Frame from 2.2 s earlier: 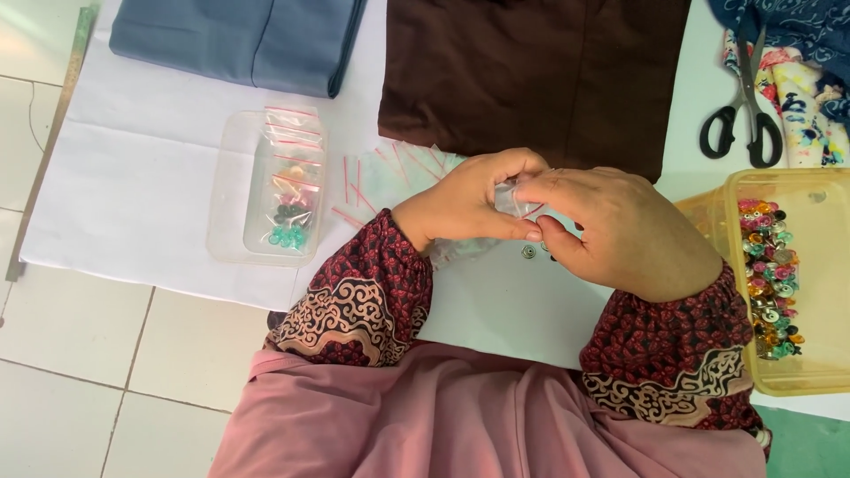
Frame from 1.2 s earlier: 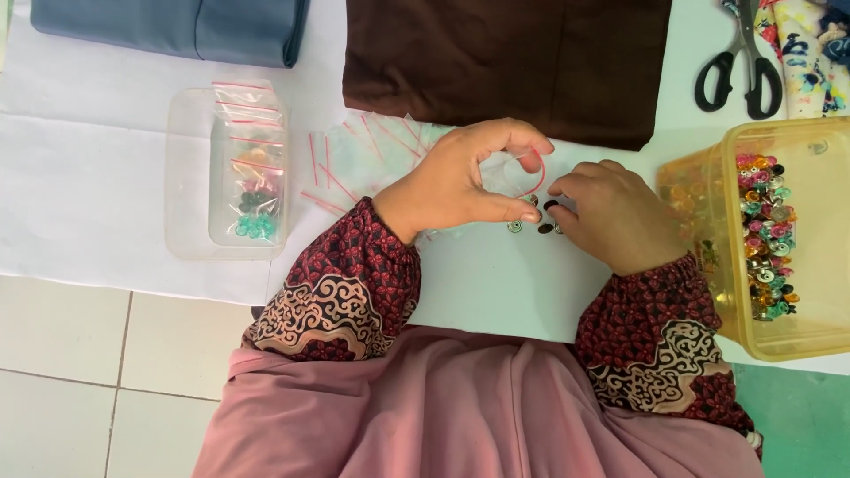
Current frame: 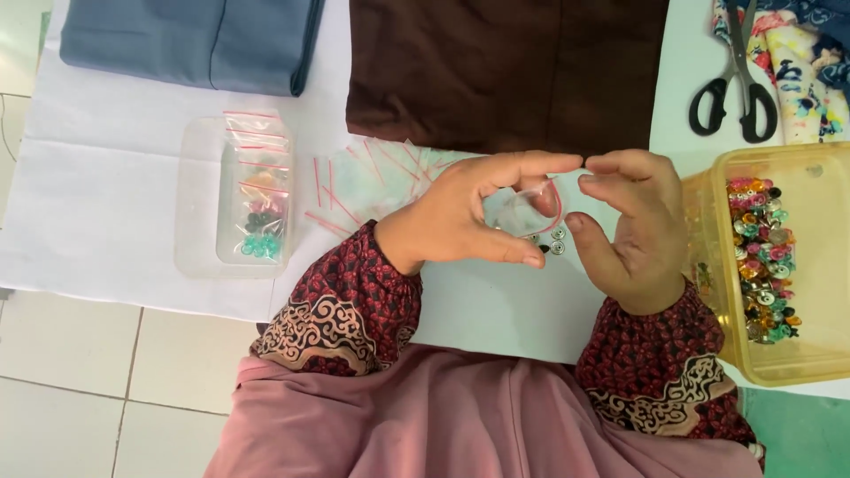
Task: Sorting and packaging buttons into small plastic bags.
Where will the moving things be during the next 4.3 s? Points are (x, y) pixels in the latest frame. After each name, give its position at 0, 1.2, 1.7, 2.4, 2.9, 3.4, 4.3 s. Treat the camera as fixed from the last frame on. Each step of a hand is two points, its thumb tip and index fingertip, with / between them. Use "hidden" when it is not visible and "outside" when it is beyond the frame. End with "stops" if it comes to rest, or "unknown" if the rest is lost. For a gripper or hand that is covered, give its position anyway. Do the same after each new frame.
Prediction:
small clear zip bag with red seal: (526, 210) (545, 211) (559, 199) (562, 186) (582, 198) (563, 191) (579, 189)
silver round button: (524, 225) (524, 225) (524, 225) (524, 225) (554, 217) (605, 204) hidden
left hand: (543, 266)/(573, 163) (526, 219)/(557, 205) (534, 213)/(540, 208) (533, 191)/(522, 191) (549, 189)/(533, 197) (544, 175)/(540, 183) (562, 185)/(557, 198)
right hand: (577, 209)/(587, 183) (553, 201)/(541, 200) (559, 195)/(550, 204) (585, 188)/(596, 163) (533, 214)/(540, 227) (613, 203)/(610, 202) (598, 192)/(596, 210)

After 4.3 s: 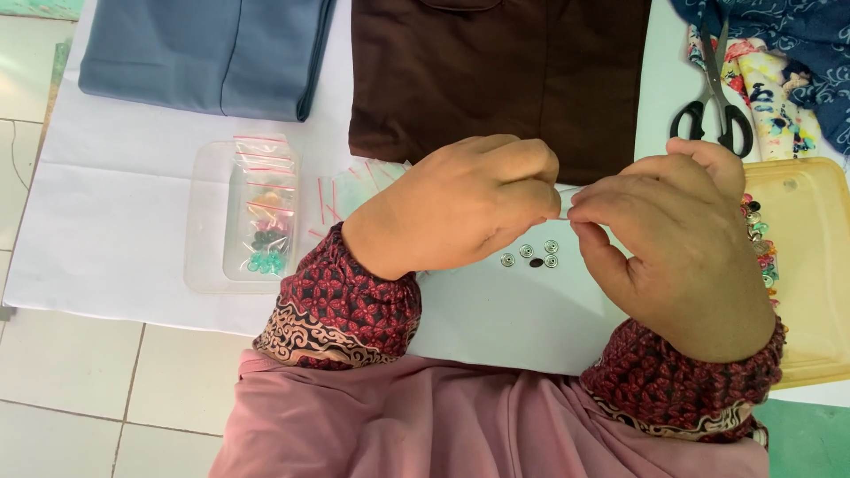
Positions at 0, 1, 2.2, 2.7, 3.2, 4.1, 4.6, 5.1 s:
small clear zip bag with red seal: (564, 203) (546, 197) (545, 208) (554, 209) (553, 244) (573, 263) (572, 249) (575, 246)
silver round button: (551, 262) (551, 262) (551, 262) (551, 262) (551, 262) hidden hidden (580, 252)
left hand: (548, 199)/(545, 212) (517, 189)/(517, 197) (536, 199)/(535, 204) (520, 200)/(519, 211) (541, 236)/(540, 244) (553, 270)/(547, 279) (552, 261)/(544, 272) (556, 264)/(551, 272)
right hand: (583, 206)/(582, 222) (553, 246)/(549, 245) (565, 198)/(553, 194) (564, 205)/(566, 227) (566, 249)/(568, 256) (555, 268)/(557, 250) (591, 244)/(593, 237) (582, 249)/(594, 248)

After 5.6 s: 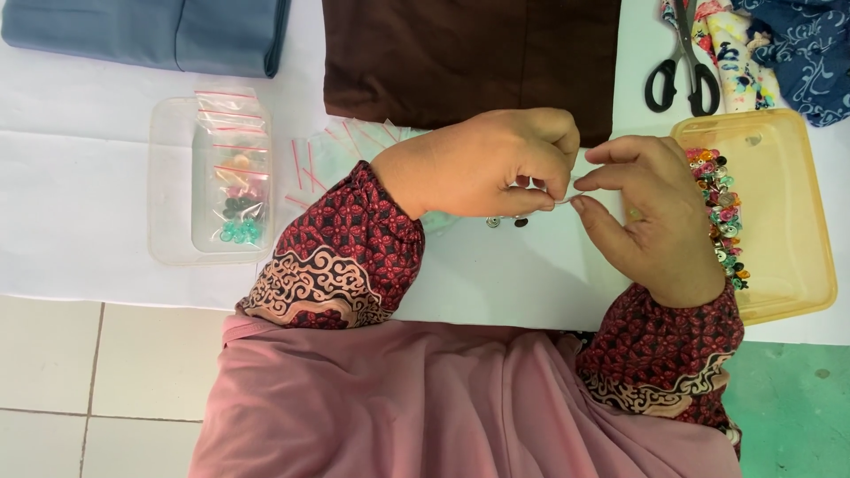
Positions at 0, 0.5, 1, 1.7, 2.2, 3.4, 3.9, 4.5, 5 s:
small clear zip bag with red seal: (563, 191) (565, 192) (532, 236) (541, 251) (545, 261) (528, 227) (537, 243) (538, 256) (501, 218)
dark brown round button: (521, 222) (521, 222) (534, 241) (561, 279) (549, 255) hidden hidden hidden hidden
silver round button: (513, 212) (513, 212) (513, 212) (513, 212) hidden hidden (561, 253) (535, 246) hidden
left hand: (552, 200)/(547, 209) (551, 181)/(541, 195) (515, 234)/(513, 236) (532, 256)/(526, 258) (538, 269)/(526, 272) (508, 230)/(503, 235) (524, 243)/(514, 251) (531, 256)/(515, 265) (491, 216)/(484, 219)
right hand: (579, 195)/(583, 182) (583, 199)/(579, 193) (528, 228)/(526, 224) (567, 273)/(565, 273) (556, 252)/(559, 253) (521, 215)/(521, 214) (563, 250)/(560, 241) (543, 239)/(541, 238) (543, 222)/(538, 213)

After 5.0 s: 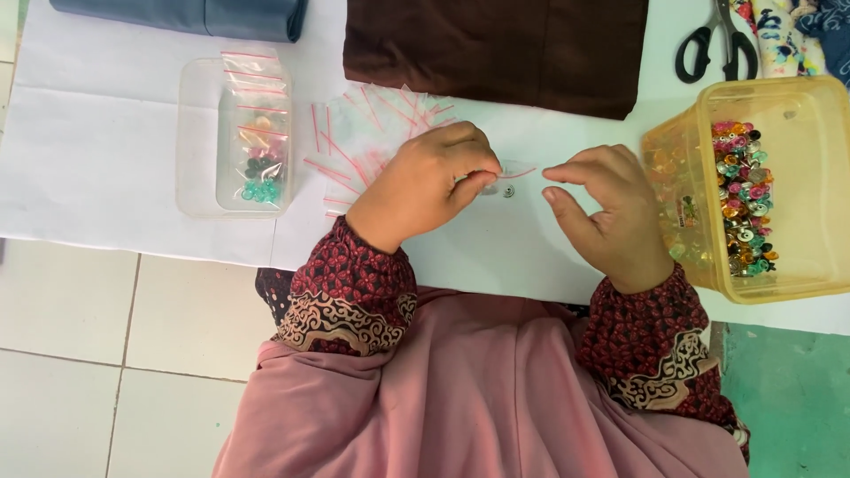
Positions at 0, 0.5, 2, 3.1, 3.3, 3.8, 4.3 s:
small clear zip bag with red seal: (507, 175) (500, 174) (537, 180) (517, 188) (509, 190) (419, 200) (245, 155)
left hand: (498, 173)/(490, 176) (484, 169)/(487, 168) (525, 184)/(516, 181) (512, 176)/(516, 124) (509, 176)/(510, 157) (395, 197)/(393, 179) (205, 173)/(162, 137)
right hand: (551, 183)/(546, 174) (507, 194)/(516, 203) (562, 172)/(563, 144) (541, 160)/(535, 164) (530, 167)/(526, 171) (427, 190)/(428, 180) (237, 137)/(237, 130)

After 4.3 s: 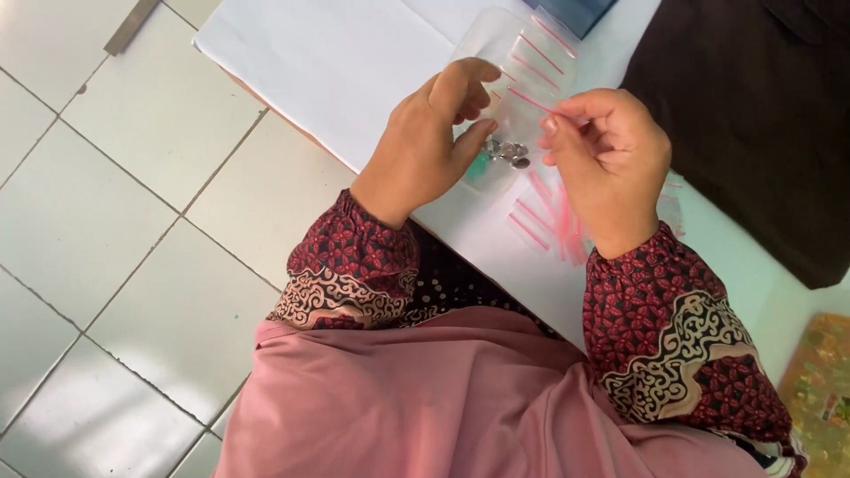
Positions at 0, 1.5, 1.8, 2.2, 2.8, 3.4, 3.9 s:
small clear zip bag with red seal: (518, 130) (509, 33) (508, 44) stops
left hand: (482, 127)/(492, 78) (499, 162)/(501, 145) (505, 153)/(504, 110) (514, 164)/(519, 126) (747, 379)/(755, 384) outside outside
right hand: (550, 118)/(561, 114) (535, 1)/outside (538, 8)/(530, 8) (537, 94)/(516, 82) (798, 389)/(782, 361) outside outside

